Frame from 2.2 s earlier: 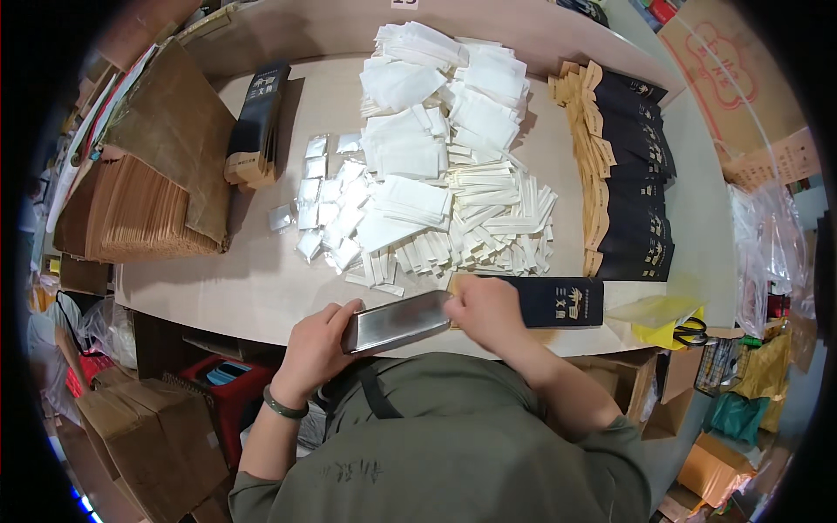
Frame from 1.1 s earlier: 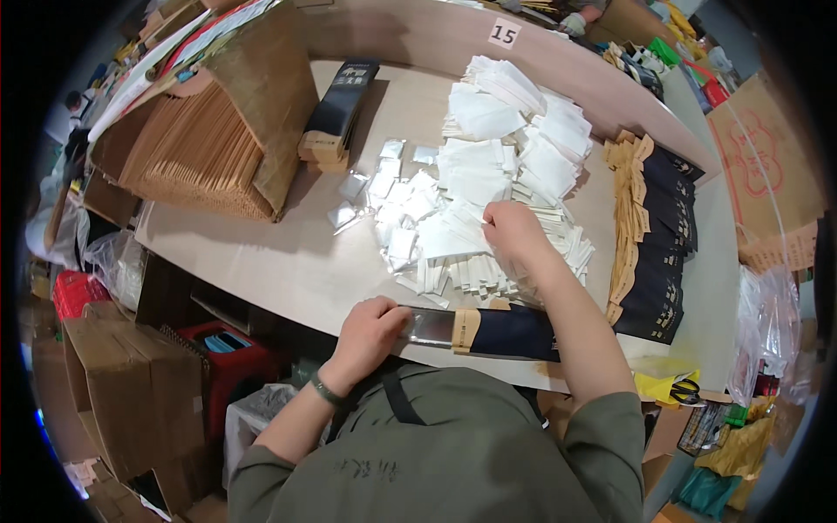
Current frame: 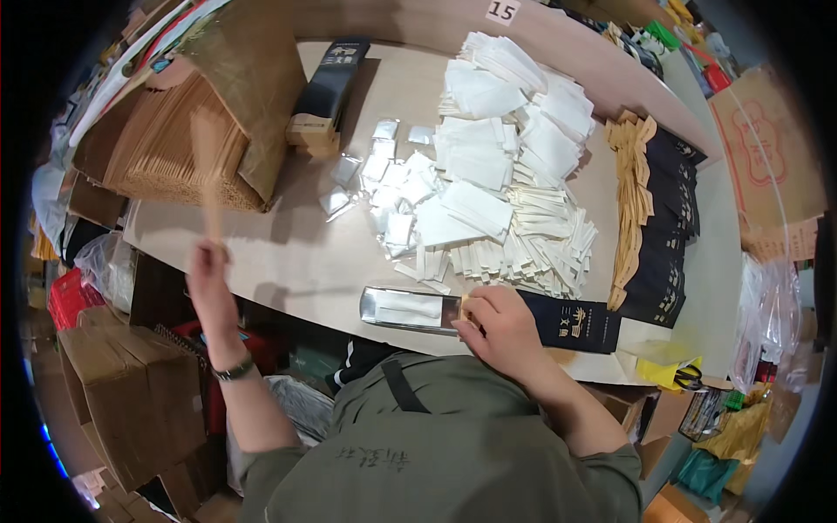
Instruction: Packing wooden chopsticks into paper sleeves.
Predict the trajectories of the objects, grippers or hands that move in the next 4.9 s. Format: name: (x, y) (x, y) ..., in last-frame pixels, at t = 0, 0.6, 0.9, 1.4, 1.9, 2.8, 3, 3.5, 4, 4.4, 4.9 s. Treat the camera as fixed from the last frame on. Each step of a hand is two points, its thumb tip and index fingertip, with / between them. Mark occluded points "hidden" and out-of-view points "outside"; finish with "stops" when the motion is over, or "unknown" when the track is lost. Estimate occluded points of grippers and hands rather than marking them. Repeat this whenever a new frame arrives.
metal scoop: (411, 309) (411, 309) (439, 298) (543, 336) (441, 305) (406, 309) (426, 318) (399, 305) stops
black and tan paper sleeve: (552, 323) (542, 333) (573, 332) hidden hidden hidden hidden hidden hidden hidden hidden
black and tan paper sleeve: hidden hidden hidden (616, 335) (590, 322) (533, 336) (533, 336) (533, 336) (545, 335) (545, 339) (551, 334)
pair of wooden chopsticks: (209, 180) (426, 298) hidden hidden hidden hidden hidden hidden hidden hidden hidden
pair of wooden chopsticks: hidden hidden hidden hidden hidden hidden hidden hidden (188, 175) (402, 302) hidden
folded white napkin: (408, 309) (426, 293) hidden hidden hidden hidden hidden hidden hidden hidden hidden
folded white napkin: hidden hidden hidden hidden hidden (478, 208) (474, 207) (398, 300) (401, 307) (417, 306) hidden
paper-wrapped toothpick: hidden hidden hidden hidden hidden (520, 221) (489, 241) (403, 295) (406, 307) hidden hidden
left hand: (226, 240)/(231, 237) (408, 295)/(407, 288) (436, 319)/(434, 277) (479, 372)/(479, 336) (394, 329)/(400, 289) (341, 234)/(338, 230) (397, 307)/(398, 297) (214, 135)/(212, 130) (219, 231)/(224, 227) (349, 297)/(349, 292) (454, 341)/(454, 299)
right hand: (459, 331)/(467, 309) (455, 340)/(461, 308) (462, 333)/(460, 304) (515, 340)/(523, 310) (484, 308)/(493, 312) (523, 237)/(528, 232) (497, 214)/(503, 213) (428, 307)/(432, 303) (436, 328)/(444, 311) (458, 350)/(468, 327) (466, 335)/(464, 305)

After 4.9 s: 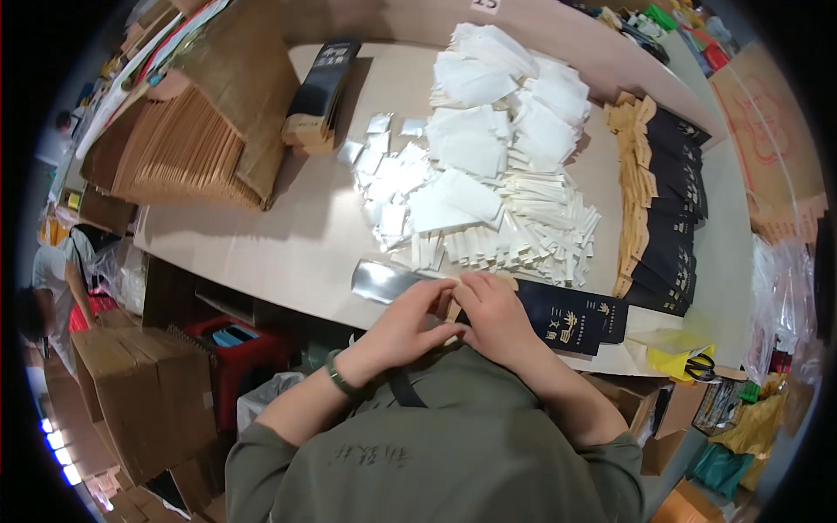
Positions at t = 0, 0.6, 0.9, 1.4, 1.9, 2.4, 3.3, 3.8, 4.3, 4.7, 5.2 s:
metal scoop: (386, 284) (552, 346) (450, 271) (438, 306) (398, 297) (398, 297) (398, 297) (398, 297) (431, 297) (561, 336) (452, 299)
black and tan paper sleeve: hidden (581, 306) (571, 312) (559, 313) (518, 310) (518, 310) (546, 311) (534, 319) (560, 293) hidden hidden
black and tan paper sleeve: hidden hidden hidden hidden hidden hidden hidden hidden hidden (594, 307) (575, 308)
pair of wooden chopsticks: hidden hidden hidden hidden hidden hidden (347, 280) (417, 288) hidden hidden hidden
folded white napkin: hidden hidden hidden hidden (467, 195) (467, 182) (409, 303) (422, 283) hidden hidden hidden
small silver sachet: hidden hidden hidden hidden (369, 232) (403, 300) hidden hidden hidden hidden hidden
paper-wrapped toothpick: hidden hidden hidden hidden (537, 233) (494, 258) (409, 306) hidden hidden hidden hidden
left hand: (450, 330)/(449, 288) (481, 366)/(481, 336) (407, 310)/(398, 276) (415, 319)/(421, 268) (372, 243)/(361, 252) (344, 257)/(324, 242) (288, 282)/(292, 285) (395, 293)/(395, 277) (389, 307)/(383, 281) (474, 364)/(486, 325) (402, 330)/(402, 280)
right hand: (464, 325)/(459, 293) (507, 326)/(511, 301) (482, 304)/(504, 309) (486, 279)/(491, 278) (539, 239)/(544, 236) (485, 201)/(493, 198) (453, 329)/(461, 303) (450, 332)/(457, 301) (486, 300)/(489, 290) (499, 327)/(508, 297) (485, 290)/(494, 295)

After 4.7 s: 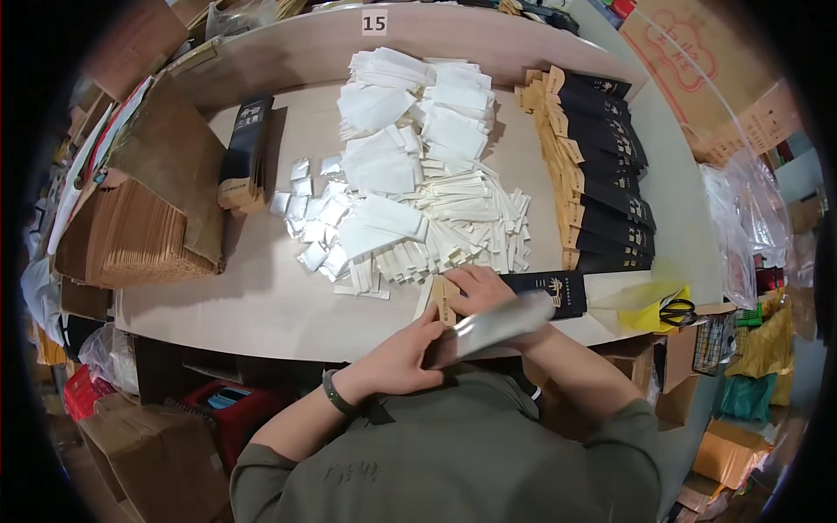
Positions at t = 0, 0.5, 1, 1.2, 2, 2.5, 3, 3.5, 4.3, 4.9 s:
metal scoop: (497, 326) (391, 316) (340, 327) (340, 327) (340, 327) (340, 327) (340, 327) (367, 318) (390, 294) (361, 327)
black and tan paper sleeve: (539, 288) (521, 294) (472, 310) (472, 310) (472, 310) (472, 310) (485, 313) (493, 309) hidden hidden
black and tan paper sleeve: hidden hidden hidden hidden hidden hidden hidden hidden (523, 295) (460, 317)
pair of wooden chopsticks: hidden hidden hidden hidden hidden (195, 265) (387, 320) hidden hidden hidden
folded white napkin: hidden hidden hidden (396, 217) (382, 233) (350, 323) (382, 311) hidden hidden hidden
small silver sachet: hidden hidden (318, 247) (307, 262) (364, 320) hidden hidden hidden hidden hidden
paper-wrapped toothpick: hidden hidden hidden (487, 229) (407, 286) (353, 325) hidden hidden hidden hidden
left hand: (436, 372)/(439, 333) (365, 356)/(352, 311) (322, 262)/(307, 245) (313, 268)/(304, 261) (166, 243)/(165, 234) (206, 306)/(211, 301) (366, 331)/(367, 322) (370, 342)/(357, 302) (365, 339)/(352, 301) (341, 272)/(325, 249)
right hand: (455, 331)/(455, 302) (433, 300)/(443, 302) (478, 225)/(485, 221) (486, 229)/(491, 224) (399, 252)/(402, 246) (374, 329)/(378, 320) (409, 350)/(410, 328) (410, 344)/(396, 325) (434, 304)/(450, 305) (477, 238)/(480, 231)

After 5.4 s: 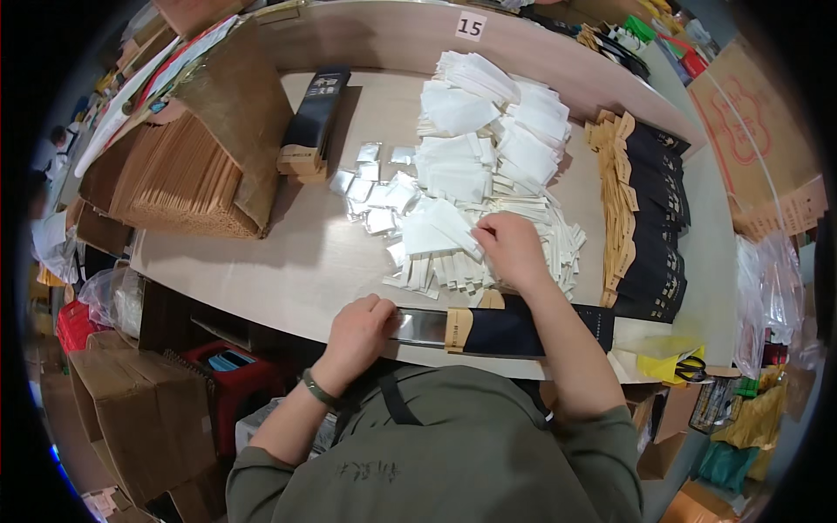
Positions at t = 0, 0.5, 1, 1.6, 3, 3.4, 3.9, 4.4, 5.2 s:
metal scoop: (417, 327) (381, 316) (381, 316) (381, 316) (429, 322) (392, 323) stops
black and tan paper sleeve: (504, 331) (504, 331) (504, 331) (521, 339) hidden hidden hidden hidden hidden
black and tan paper sleeve: hidden hidden hidden hidden (553, 326) (503, 330) (503, 330) (503, 330) (539, 326)
pair of wooden chopsticks: hidden hidden (178, 190) (418, 318) hidden hidden hidden hidden hidden
folded white napkin: (454, 226) (419, 251) (391, 314) (418, 308) hidden hidden hidden hidden hidden
folded white napkin: hidden hidden hidden hidden hidden hidden (458, 230) (441, 239) (396, 316)
small silver sachet: hidden hidden hidden hidden hidden hidden (361, 224) (397, 316) hidden
paper-wrapped toothpick: (492, 275) (444, 296) (393, 319) hidden hidden hidden hidden hidden hidden
paper-wrapped toothpick: hidden hidden hidden hidden hidden hidden (512, 247) (472, 272) (398, 315)
left hand: (389, 321)/(387, 314) (211, 177)/(209, 172) (206, 247)/(215, 246) (397, 315)/(395, 305) (390, 354)/(391, 312) (396, 284)/(396, 242) (363, 235)/(360, 228) (262, 221)/(249, 207) (206, 173)/(203, 166)
right hand: (482, 236)/(484, 235) (440, 268)/(447, 267) (413, 329)/(415, 317) (441, 350)/(446, 323) (473, 317)/(484, 320) (535, 262)/(545, 266) (512, 249)/(518, 246) (450, 269)/(459, 267) (438, 328)/(438, 309)

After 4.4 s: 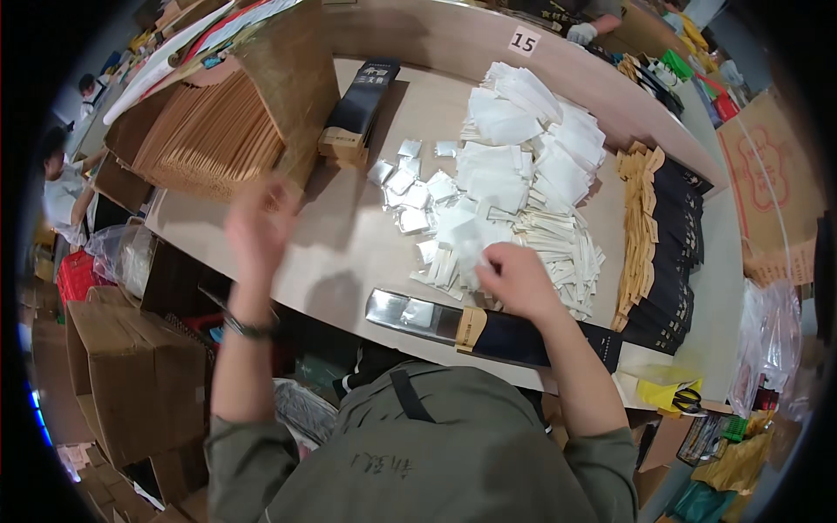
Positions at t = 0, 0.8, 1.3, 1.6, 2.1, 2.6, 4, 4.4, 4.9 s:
metal scoop: (412, 316) (412, 316) (412, 316) (412, 316) (412, 316) (412, 316) (538, 366) (443, 313) (414, 324)
black and tan paper sleeve: (513, 339) (552, 341) (558, 339) (560, 339) (554, 343) (538, 348) hidden hidden hidden
black and tan paper sleeve: hidden hidden hidden hidden hidden hidden (590, 333) (582, 340) (537, 337)
folded white napkin: (471, 243) (419, 313) (418, 317) (418, 317) (418, 317) (418, 317) hidden hidden hidden
paper-wrapped toothpick: (498, 279) (421, 313) (420, 318) (420, 318) (420, 318) (420, 318) hidden hidden hidden
left hand: (293, 200)/(282, 183) (238, 143)/(235, 135) (261, 147)/(255, 145) (250, 134)/(252, 130) (240, 132)/(238, 132) (293, 282)/(301, 278) (478, 385)/(494, 349) (406, 341)/(411, 300) (412, 257)/(410, 226)
right hand: (477, 273)/(484, 273) (457, 330)/(461, 312) (468, 341)/(470, 334) (466, 340)/(468, 333) (469, 344)/(469, 336) (460, 360)/(472, 345) (502, 354)/(505, 330) (493, 323)/(502, 326) (566, 314)/(569, 308)

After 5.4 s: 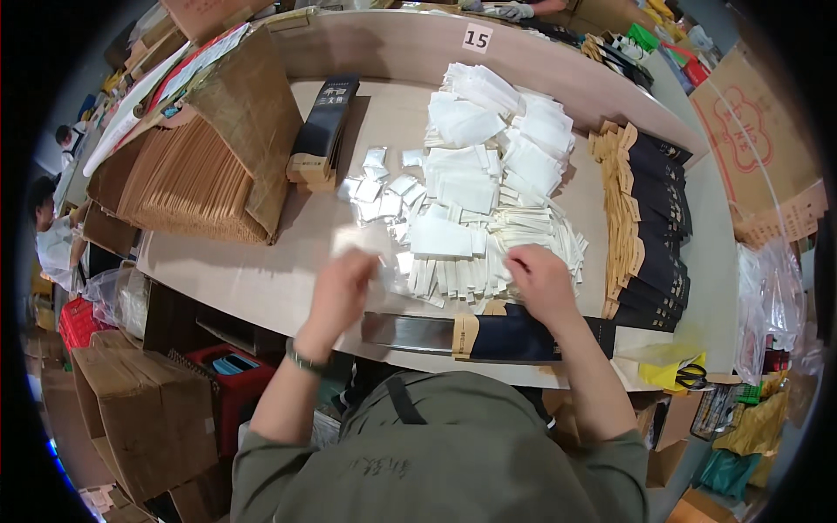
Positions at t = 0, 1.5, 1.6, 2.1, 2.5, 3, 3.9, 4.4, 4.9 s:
metal scoop: (408, 332) (408, 332) (408, 332) (408, 332) (408, 332) (416, 335) (429, 319) (403, 332) (403, 332)
black and tan paper sleeve: (513, 337) (513, 337) (513, 337) (534, 335) (529, 341) (543, 342) (654, 278) stops
black and tan paper sleeve: hidden hidden hidden hidden hidden hidden (559, 332) (509, 334) (509, 334)
pair of wooden chopsticks: hidden hidden (184, 155) (381, 336) (427, 331) hidden hidden hidden hidden
folded white napkin: (441, 237) (401, 332) (393, 333) (404, 332) (426, 319) hidden hidden hidden hidden
paper-wrapped toothpick: (502, 252) (410, 327) (400, 330) hidden hidden hidden hidden hidden hidden
left hand: (372, 286)/(378, 271) (200, 182)/(197, 176) (186, 191)/(181, 188) (315, 334)/(318, 333) (403, 324)/(401, 316) (407, 347)/(412, 311) (387, 353)/(387, 312) (381, 252)/(376, 214) (364, 223)/(364, 217)
right hand: (511, 260)/(513, 258) (425, 334)/(429, 332) (416, 340)/(417, 331) (455, 362)/(463, 339) (445, 360)/(454, 337) (459, 356)/(455, 342) (476, 325)/(487, 332) (500, 279)/(510, 280) (520, 263)/(521, 257)

